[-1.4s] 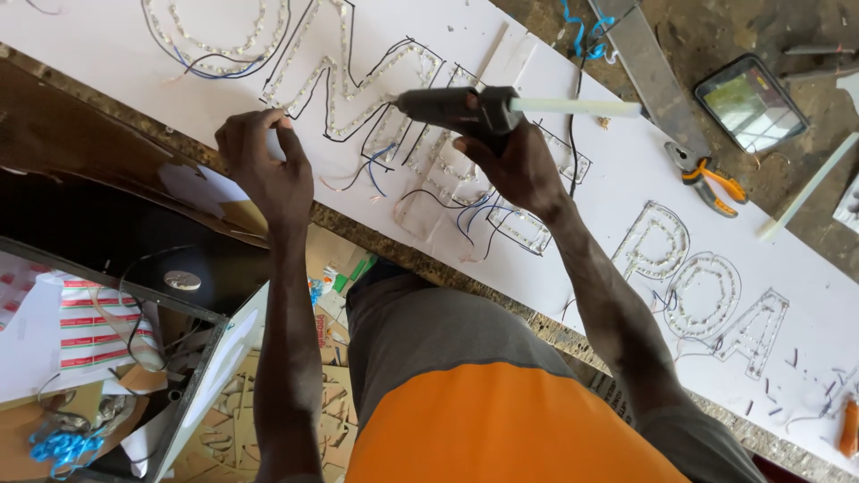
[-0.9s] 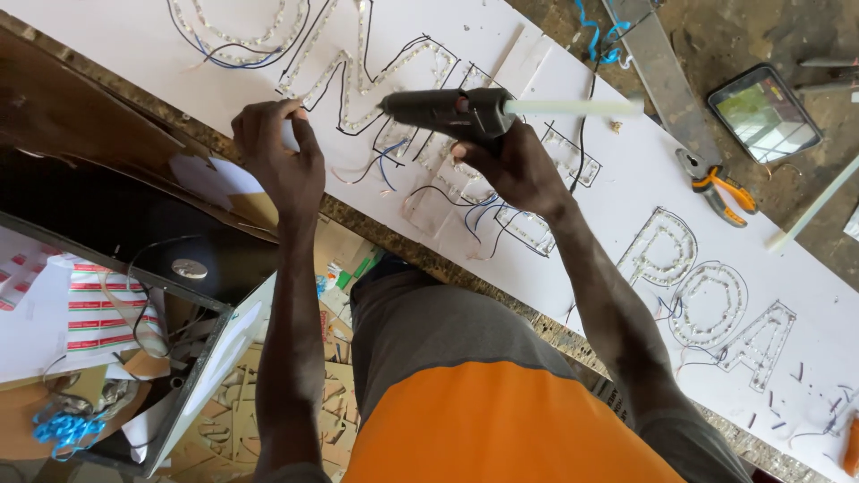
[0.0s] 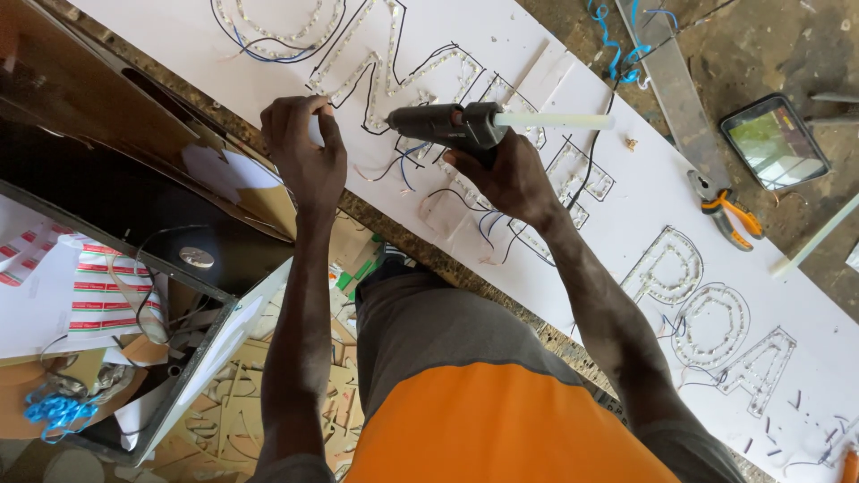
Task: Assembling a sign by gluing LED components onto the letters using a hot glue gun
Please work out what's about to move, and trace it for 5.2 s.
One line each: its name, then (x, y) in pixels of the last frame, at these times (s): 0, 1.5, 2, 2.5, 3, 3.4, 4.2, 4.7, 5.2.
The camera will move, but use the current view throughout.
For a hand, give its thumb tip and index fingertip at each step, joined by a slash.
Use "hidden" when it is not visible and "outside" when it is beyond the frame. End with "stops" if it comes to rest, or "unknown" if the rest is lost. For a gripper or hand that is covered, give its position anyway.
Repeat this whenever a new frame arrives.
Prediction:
black hot glue gun: (456, 126) (520, 61) (468, 32) (454, 69) (470, 120) (450, 110) (426, 99) (418, 87) (440, 84)
left hand: (321, 107)/(330, 101) (323, 113)/(330, 114) (306, 111)/(315, 106) (201, 46)/(200, 34) (201, 20)/(191, 10) (200, 24)/(201, 24) (230, 8)/outside (241, 22)/outside outside
right hand: (450, 152)/(474, 143) (516, 90)/(522, 89) (446, 54)/(474, 66) (439, 97)/(461, 103) (452, 143)/(481, 146) (427, 130)/(457, 143) (405, 125)/(436, 134) (393, 101)/(421, 121) (419, 110)/(459, 116)

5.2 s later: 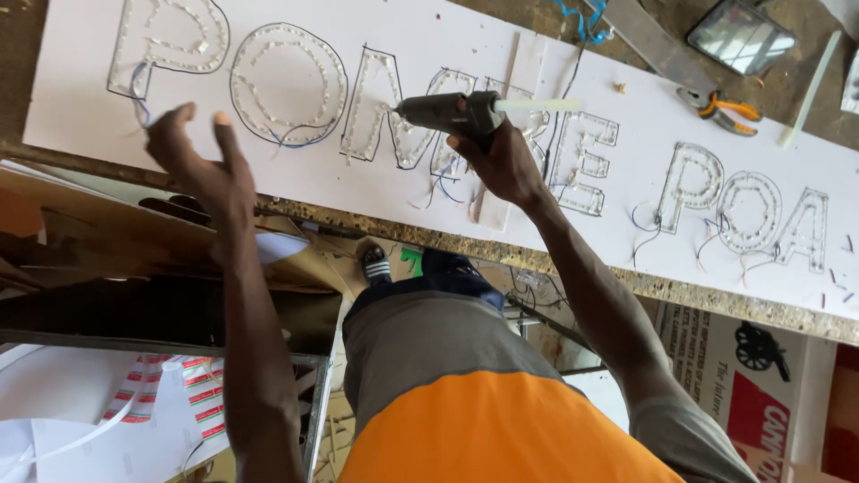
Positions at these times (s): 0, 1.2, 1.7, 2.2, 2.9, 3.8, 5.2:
black hot glue gun: (456, 114) (428, 66) (434, 86) (416, 110) (413, 144) (420, 160) (396, 113)
left hand: (221, 121)/(199, 111) (160, 81)/(114, 80) (267, 133)/(259, 119) (347, 175)/(343, 167) (362, 200)/(355, 187) (355, 201)/(354, 186) (295, 145)/(297, 126)
right hand: (449, 142)/(477, 133) (423, 90)/(436, 78) (426, 108)/(455, 105) (408, 132)/(437, 130) (411, 169)/(434, 165) (419, 188)/(431, 170) (395, 137)/(400, 121)

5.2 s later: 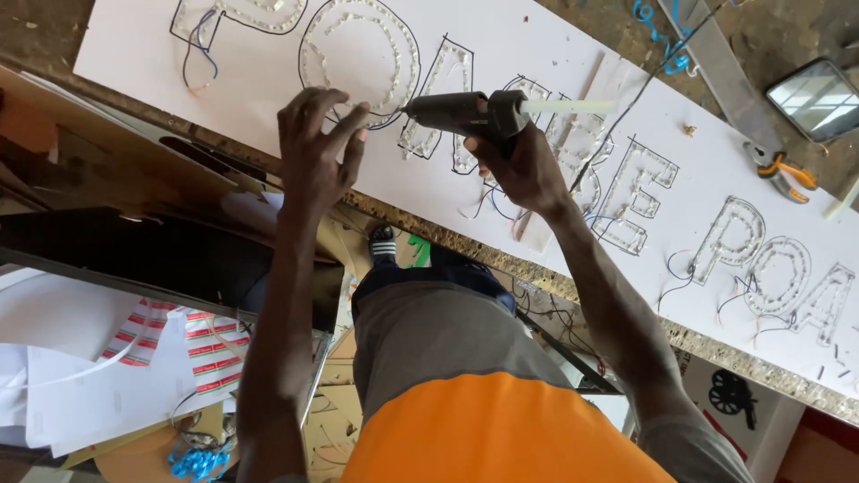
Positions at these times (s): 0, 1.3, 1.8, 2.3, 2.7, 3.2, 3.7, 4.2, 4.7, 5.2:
black hot glue gun: (474, 115) (471, 118) (473, 119) (473, 133) (501, 77) (484, 63) (464, 68) (398, 39) (398, 46) (369, 48)
left hand: (361, 128)/(367, 108) (388, 141)/(393, 120) (385, 141)/(395, 122) (383, 140)/(393, 125) (381, 140)/(392, 125) (375, 143)/(389, 127) (373, 145)/(387, 129) stops
right hand: (470, 142)/(474, 123) (465, 150)/(476, 144) (467, 154)/(480, 140) (464, 160)/(492, 159) (483, 105)/(493, 93) (464, 89)/(491, 85) (449, 94)/(475, 89) (386, 71)/(410, 62) (386, 78)/(415, 68) (363, 77)/(383, 71)

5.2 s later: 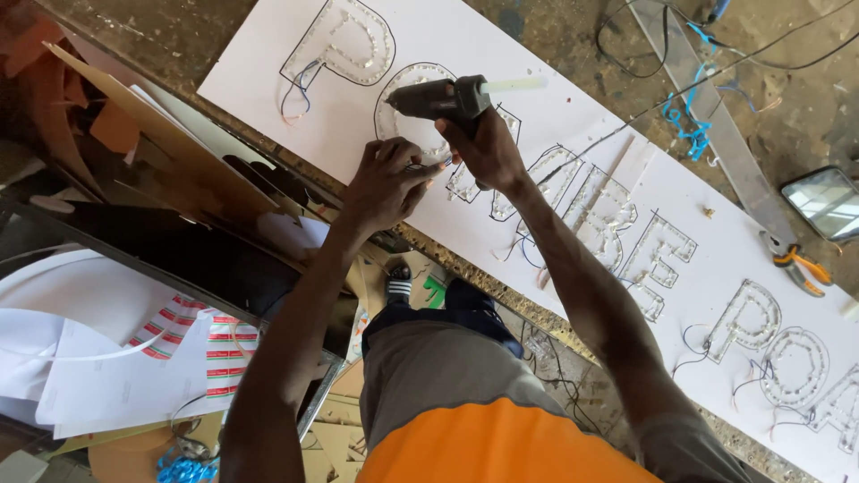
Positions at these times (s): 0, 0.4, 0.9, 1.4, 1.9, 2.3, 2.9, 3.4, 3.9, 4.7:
black hot glue gun: (444, 101) (447, 102) (485, 98) (502, 82) (495, 86) (507, 103) (490, 146) (485, 150) (466, 143) (521, 113)
right hand: (436, 122)/(451, 120) (439, 123)/(446, 108) (482, 122)/(479, 123) (490, 101)/(493, 89) (485, 110)/(501, 89) (496, 131)/(499, 114) (485, 165)/(492, 162) (482, 171)/(499, 169) (463, 163)/(472, 160) (517, 143)/(511, 121)

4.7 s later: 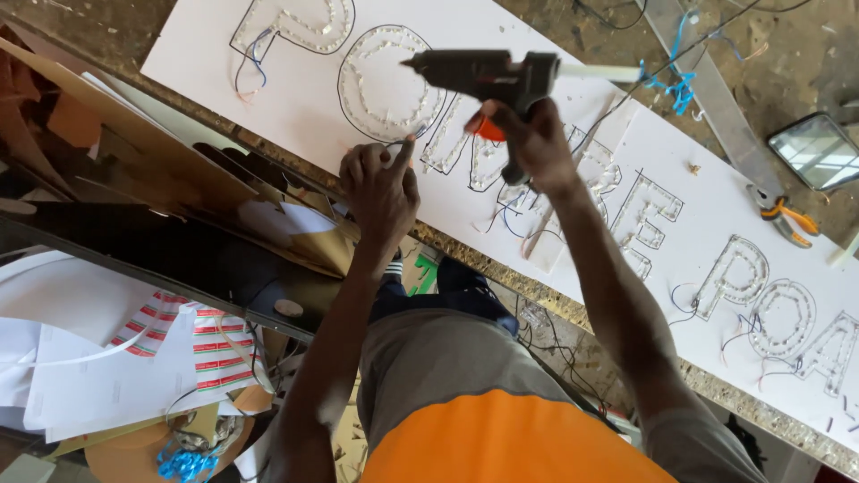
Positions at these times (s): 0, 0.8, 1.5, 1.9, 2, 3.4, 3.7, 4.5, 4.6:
black hot glue gun: (489, 78) (507, 72) (490, 95) (515, 83) (513, 75) (408, 48) (414, 55) (341, 17) (333, 15)
left hand: (401, 169)/(411, 138) (404, 168)/(413, 139) (405, 167)/(413, 137) (404, 168)/(413, 138) (404, 168)/(413, 138) (404, 166)/(409, 140) (405, 167)/(408, 139) (291, 76)/(249, 45) (296, 72)/(247, 42)
right hand: (486, 111)/(479, 88) (507, 93)/(494, 79) (480, 116)/(484, 94) (509, 107)/(509, 91) (511, 101)/(500, 102) (398, 71)/(411, 47) (407, 82)/(421, 56) (331, 52)/(333, 24) (325, 42)/(335, 14)

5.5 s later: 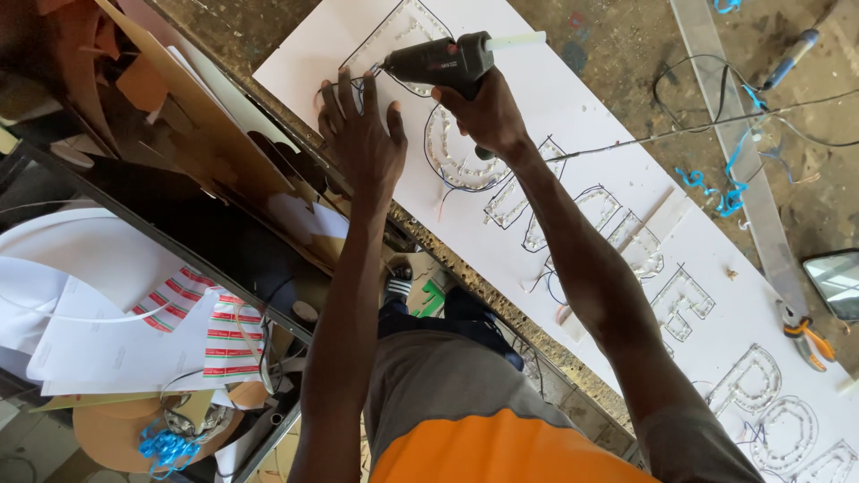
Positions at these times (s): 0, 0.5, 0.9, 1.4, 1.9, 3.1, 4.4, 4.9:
black hot glue gun: (443, 63) (443, 63) (441, 73) (467, 60) (459, 47) (471, 71) (500, 74) (508, 83)
right hand: (434, 90)/(440, 85) (432, 89)/(437, 79) (433, 100)/(453, 83) (457, 93)/(462, 89) (446, 72)/(461, 68) (460, 100)/(473, 93) (486, 103)/(496, 116) (497, 109)/(504, 117)

